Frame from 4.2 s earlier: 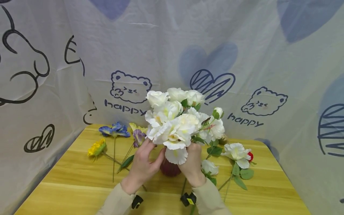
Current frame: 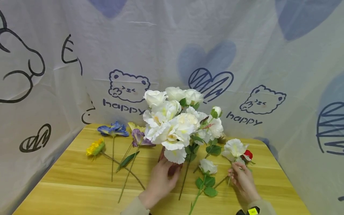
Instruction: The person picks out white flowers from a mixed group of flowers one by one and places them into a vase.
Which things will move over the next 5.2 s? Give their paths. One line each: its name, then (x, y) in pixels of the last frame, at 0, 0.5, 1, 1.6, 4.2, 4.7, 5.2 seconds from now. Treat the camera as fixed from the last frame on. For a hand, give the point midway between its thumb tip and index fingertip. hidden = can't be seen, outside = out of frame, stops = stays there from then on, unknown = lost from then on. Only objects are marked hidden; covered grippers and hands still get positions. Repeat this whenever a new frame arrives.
white iris: (173, 137) (173, 137) (173, 137) (159, 133) (151, 122) stops
white iris: (235, 152) (246, 145) (253, 137) (257, 132) hidden hidden (182, 137)
left hand: (179, 161) (166, 147) (173, 144) (174, 141) (165, 136) (165, 140) (165, 149)
right hand: (228, 160) (232, 155) (233, 150) (232, 145) unknown

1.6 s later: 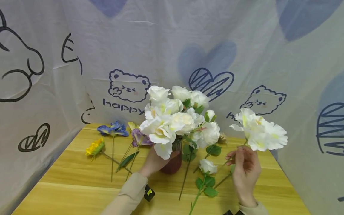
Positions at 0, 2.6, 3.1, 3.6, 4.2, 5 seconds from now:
white iris: (159, 133) (152, 122) stops
white iris: (258, 132) hidden hidden (182, 137) stops
left hand: (174, 142) (166, 136) (165, 140) (165, 149) (159, 150) (171, 149)

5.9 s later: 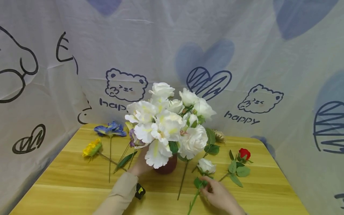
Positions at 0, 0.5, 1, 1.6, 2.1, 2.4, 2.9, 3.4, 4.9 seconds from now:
white iris: (144, 115) (140, 105) stops
white iris: (167, 132) (145, 126) stops
white rose with leafy stem: (206, 168) (206, 167) (207, 168) (210, 160) (214, 151) (219, 144) (234, 130) (235, 116) (212, 122)
right hand: (196, 181) (192, 186) (191, 191) (200, 181) (205, 174) (209, 169) (210, 153) (207, 140) (185, 132)

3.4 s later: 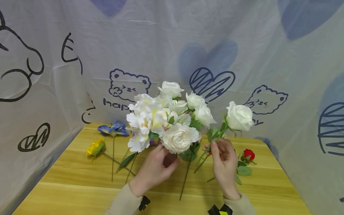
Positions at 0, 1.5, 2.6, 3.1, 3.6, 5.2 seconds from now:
white rose with leafy stem: (238, 118) (216, 124) (236, 120) (220, 121) (206, 119) (192, 135)
left hand: (178, 149) (175, 144) (172, 143) (171, 142) (169, 141) (166, 151)
right hand: (209, 141) (187, 133) (196, 126) (187, 127) (181, 128) (179, 138)

